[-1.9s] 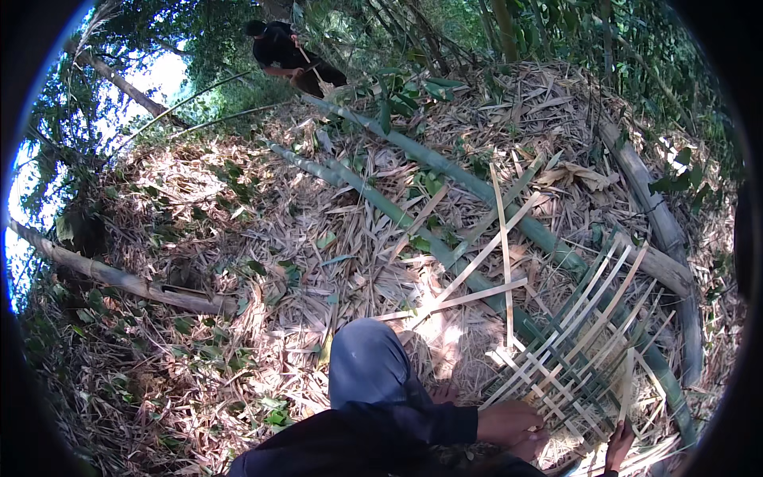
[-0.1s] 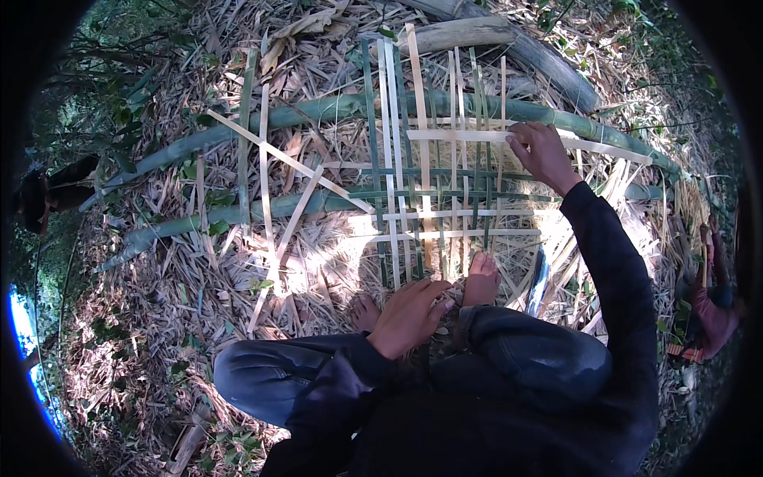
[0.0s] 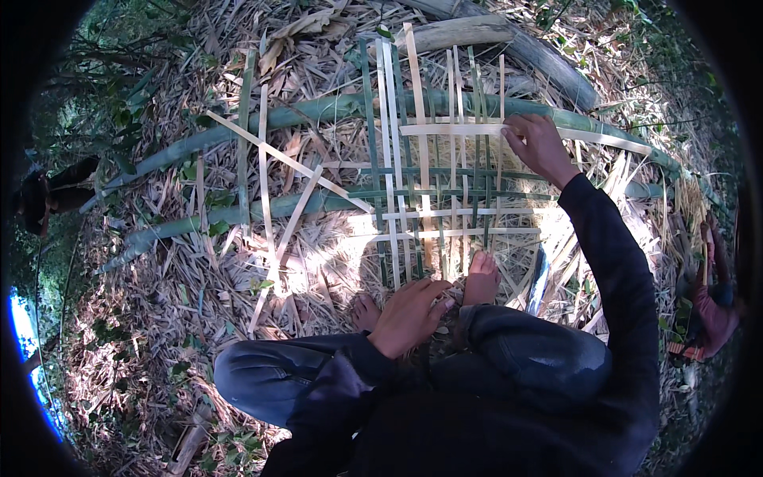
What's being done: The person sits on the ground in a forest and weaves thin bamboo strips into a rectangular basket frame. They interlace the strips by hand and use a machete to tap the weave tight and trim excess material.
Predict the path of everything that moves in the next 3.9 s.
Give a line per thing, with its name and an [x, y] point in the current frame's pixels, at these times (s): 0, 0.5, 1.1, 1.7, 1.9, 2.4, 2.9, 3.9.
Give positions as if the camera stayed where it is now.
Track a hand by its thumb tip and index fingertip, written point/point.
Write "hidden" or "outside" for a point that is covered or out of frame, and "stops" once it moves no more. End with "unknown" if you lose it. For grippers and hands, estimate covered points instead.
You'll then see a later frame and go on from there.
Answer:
long wide pale bamboo strip: [531, 130] [540, 150] [538, 153] [543, 159] [549, 157] [546, 164] [548, 164] [568, 158]
left hand: [449, 303]/[447, 286] outside [326, 475]/outside [412, 399]/[453, 417] [404, 316]/[428, 343] [453, 305]/[454, 297] [457, 318]/[456, 303] [452, 302]/[452, 289]
right hand: [508, 130]/[511, 128] [504, 141]/[511, 142] [507, 144]/[513, 143] [509, 148]/[515, 143] [512, 147]/[517, 142] [513, 153]/[518, 151] [516, 154]/[521, 154] [544, 145]/[555, 148]

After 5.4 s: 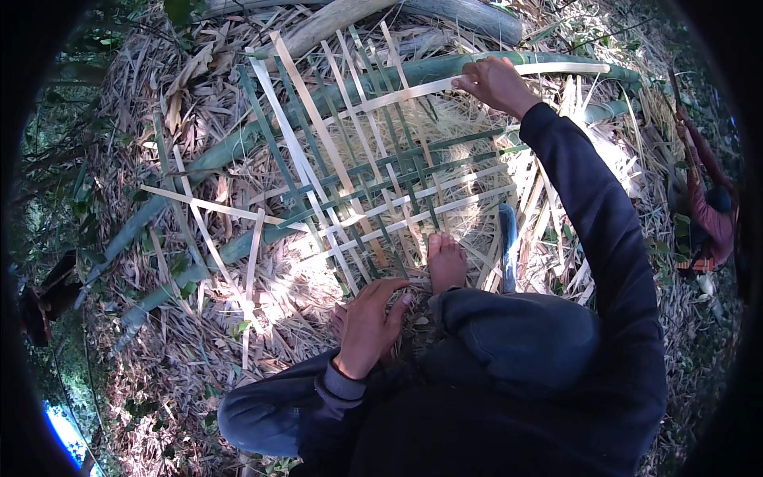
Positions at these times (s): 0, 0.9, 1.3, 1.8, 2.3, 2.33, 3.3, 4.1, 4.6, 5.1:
long wide pale bamboo strip: [475, 79] [401, 21] [382, 10] [470, 34] [485, 85] [486, 86] [444, 162] [449, 78] [450, 103] [457, 118]
left hand: [406, 297]/[405, 284] [401, 287]/[398, 276] [397, 289]/[393, 278] [396, 292]/[393, 281] [392, 298]/[388, 285] [391, 299]/[387, 286] [356, 45]/[357, 48] [357, 48]/[354, 41] [336, 88]/[337, 81] [357, 118]/[337, 111]
right hand: [455, 84]/[472, 78] [398, 31]/[391, 14] [383, 9]/[381, 7] [445, 35]/[452, 31] [451, 84]/[460, 83] [452, 85]/[460, 83] [431, 155]/[424, 121] [431, 87]/[419, 83] [422, 108]/[419, 101] [427, 116]/[428, 110]

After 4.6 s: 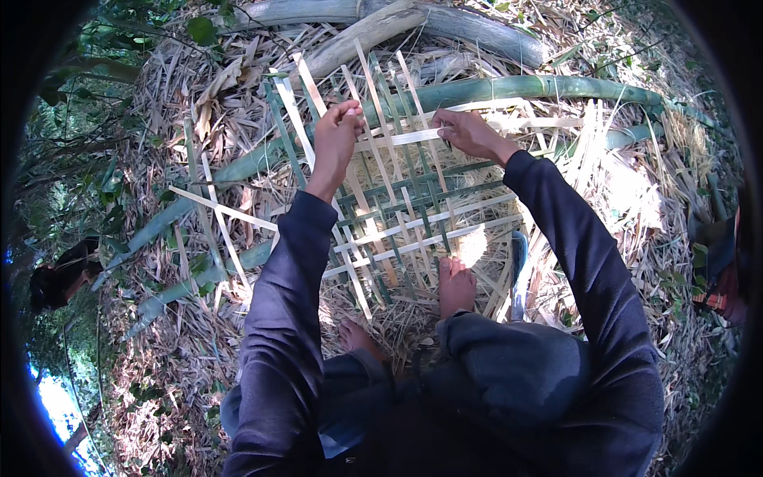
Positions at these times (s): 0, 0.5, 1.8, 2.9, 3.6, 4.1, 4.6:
long wide pale bamboo strip: [467, 128] [473, 143] [445, 182] [472, 140] [468, 155] [486, 108] [467, 118]
left hand: [355, 110]/[358, 103] [376, 140]/[357, 132] [370, 118]/[375, 114] [368, 130]/[378, 127] [381, 150]/[392, 149] [377, 151]/[391, 152] [372, 153]/[384, 152]
right hand: [439, 132]/[437, 126] [444, 141]/[445, 134] [441, 176]/[435, 162] [463, 143]/[449, 130] [457, 151]/[459, 136] [466, 110]/[457, 102] [452, 119]/[444, 116]

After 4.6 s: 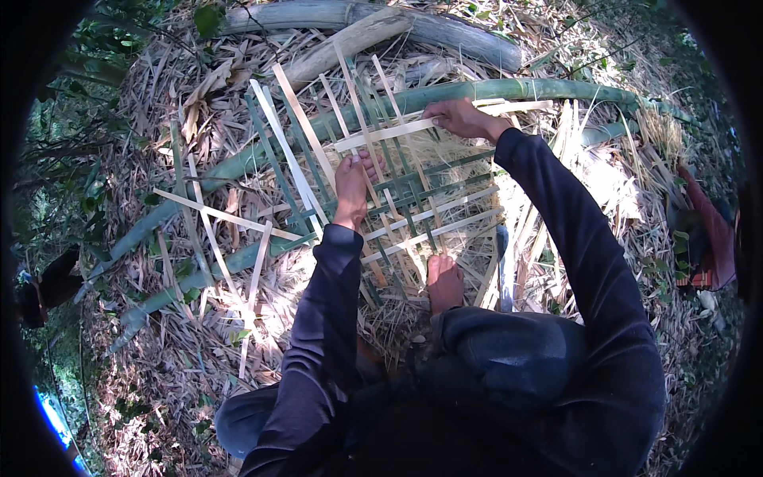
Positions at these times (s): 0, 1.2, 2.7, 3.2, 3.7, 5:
long wide pale bamboo strip: [446, 119] [440, 127] [438, 96] [392, 68] [390, 59] [401, 65]
left hand: [355, 155]/[367, 154] [336, 159]/[345, 166] [412, 129]/[398, 126] [389, 115]/[376, 125] [386, 110]/[372, 123] [372, 122]/[376, 109]
right hand: [432, 120]/[424, 118] [425, 132]/[417, 128] [411, 113]/[406, 105] [390, 68]/[386, 77] [364, 89]/[363, 87] [389, 73]/[387, 68]

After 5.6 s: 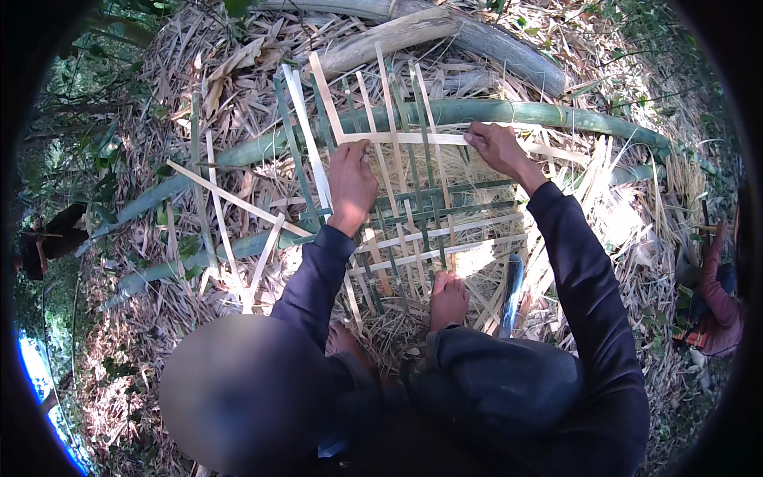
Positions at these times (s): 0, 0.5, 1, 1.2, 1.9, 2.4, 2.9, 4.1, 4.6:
long wide pale bamboo strip: [467, 140] [464, 133] [464, 146] [464, 144] [463, 144] [463, 146] [432, 148] [430, 144] [428, 140]
left hand: [362, 153]/[365, 139] [368, 151]/[367, 151] [366, 162]/[365, 162] [367, 159]/[364, 163] [387, 191]/[384, 185] [388, 193]/[384, 187] [387, 195]/[384, 192] [378, 191]/[376, 185] [344, 180]/[343, 172]
right hand: [467, 136]/[472, 139] [455, 131]/[465, 134] [455, 144]/[465, 149] [459, 142]/[469, 144] [461, 143]/[474, 148] [457, 143]/[469, 148] [455, 142]/[460, 142] [451, 142]/[454, 140] [452, 134]/[454, 128]

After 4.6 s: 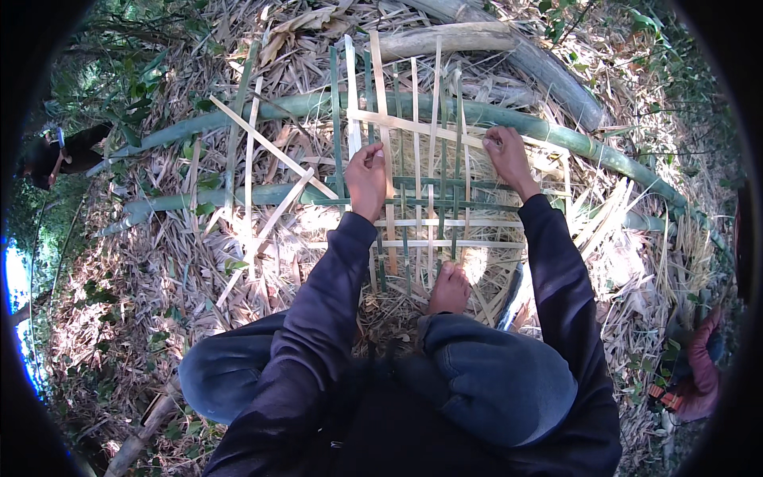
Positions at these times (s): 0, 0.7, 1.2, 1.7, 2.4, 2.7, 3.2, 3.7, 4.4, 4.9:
long wide pale bamboo strip: [465, 138] [457, 139] [462, 141] [464, 139] [459, 139] [461, 139] [456, 160] [459, 139] [443, 151] [458, 153]
left hand: [380, 152]/[381, 146] [371, 128]/[381, 121] [381, 122]/[385, 114] [372, 113]/[376, 116] [367, 116]/[374, 113] [371, 117]/[376, 112] [369, 115]/[372, 111] [373, 113]/[380, 106] [405, 110]/[411, 116] [415, 99]/[413, 113]
right hand: [488, 138]/[491, 134] [388, 124]/[401, 123] [382, 118]/[402, 126] [389, 106]/[407, 116] [388, 107]/[402, 116] [387, 109]/[402, 117] [395, 101]/[408, 112] [395, 101]/[405, 108] [406, 92]/[412, 97] [409, 86]/[416, 95]

